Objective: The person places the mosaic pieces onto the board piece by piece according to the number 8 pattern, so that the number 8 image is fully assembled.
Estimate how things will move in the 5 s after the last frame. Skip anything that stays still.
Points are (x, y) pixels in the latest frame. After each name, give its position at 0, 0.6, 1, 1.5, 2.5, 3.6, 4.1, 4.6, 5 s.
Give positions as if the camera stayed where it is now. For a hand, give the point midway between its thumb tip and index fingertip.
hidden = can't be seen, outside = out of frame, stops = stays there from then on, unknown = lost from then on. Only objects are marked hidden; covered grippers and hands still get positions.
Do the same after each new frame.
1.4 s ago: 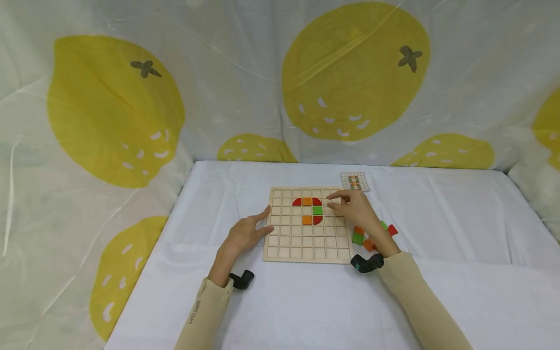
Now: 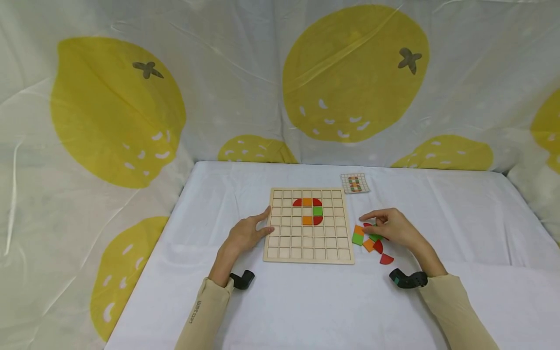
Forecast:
green square tile: hidden (380, 224) (379, 223) (378, 221) (355, 217) (300, 211) stops
right hand: (357, 227) (369, 225) (373, 225) (375, 222) (353, 219) (296, 211) (294, 211) (294, 210) (315, 211)

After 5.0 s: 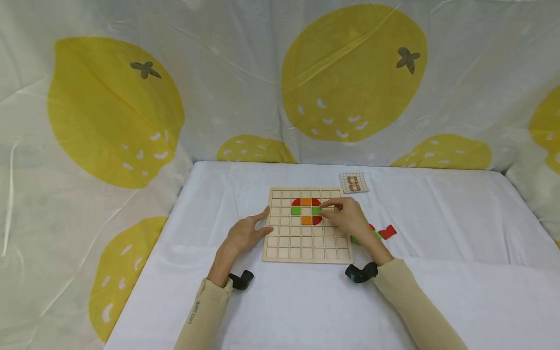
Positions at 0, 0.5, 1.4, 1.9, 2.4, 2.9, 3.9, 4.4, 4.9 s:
red quarter-circle tile: (372, 227) (370, 226) (368, 226) (368, 222) (366, 220) (362, 218) (359, 217) (346, 217) (306, 220)
right hand: (314, 211) (349, 220) (361, 228) (365, 225) (366, 222) (356, 222) (358, 220) (343, 220) (301, 222)

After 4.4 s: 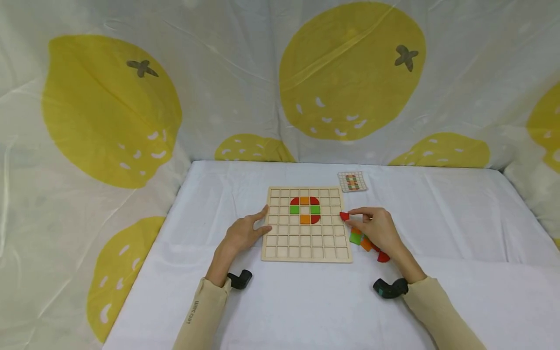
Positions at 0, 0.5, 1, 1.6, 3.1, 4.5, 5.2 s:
red quarter-circle tile: (345, 216) (305, 219) (295, 219) stops
red quarter-circle tile: hidden (379, 232) (379, 232) (379, 232) hidden (377, 226) (371, 222)
right hand: (342, 219) (299, 221) (290, 221) (290, 219) (359, 229) (374, 228) (370, 225)

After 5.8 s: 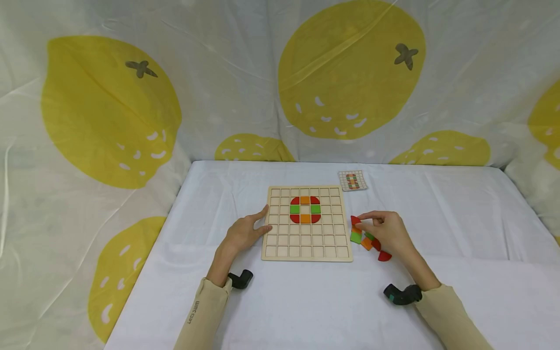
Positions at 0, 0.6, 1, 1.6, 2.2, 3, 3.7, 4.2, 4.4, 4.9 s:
red quarter-circle tile: (355, 221) (323, 229) (321, 229) (316, 229) stops
right hand: (352, 223) (318, 231) (316, 231) (310, 230) (311, 231) (351, 232) (367, 234) (359, 231) stops

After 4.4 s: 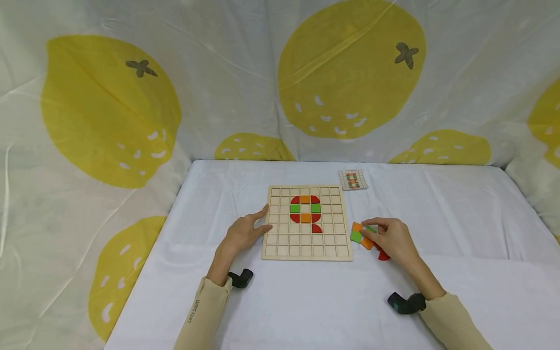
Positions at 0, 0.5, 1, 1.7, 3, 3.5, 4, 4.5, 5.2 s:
orange square tile: (358, 227) (360, 224) (359, 223) (358, 223) (308, 229) stops
right hand: (357, 229) (359, 226) (359, 225) (357, 225) (305, 230) (303, 229) (302, 230) (302, 228) (334, 226)

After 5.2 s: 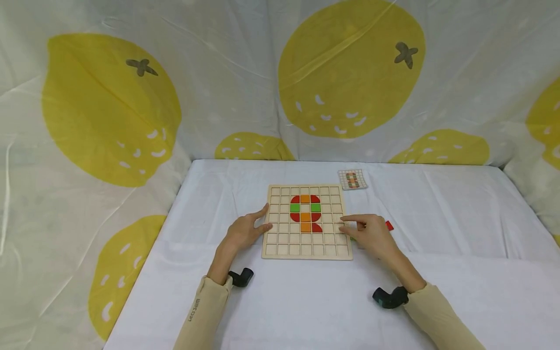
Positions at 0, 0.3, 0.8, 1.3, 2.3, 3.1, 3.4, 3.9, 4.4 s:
red quarter-circle tile: (389, 226) (389, 226) (389, 226) (385, 225) (380, 225) (319, 225) (302, 228) (297, 227) (295, 227)
right hand: (334, 225) (364, 225) (388, 226) (382, 227) (378, 227) (314, 226) (297, 228) (291, 227) (289, 228)

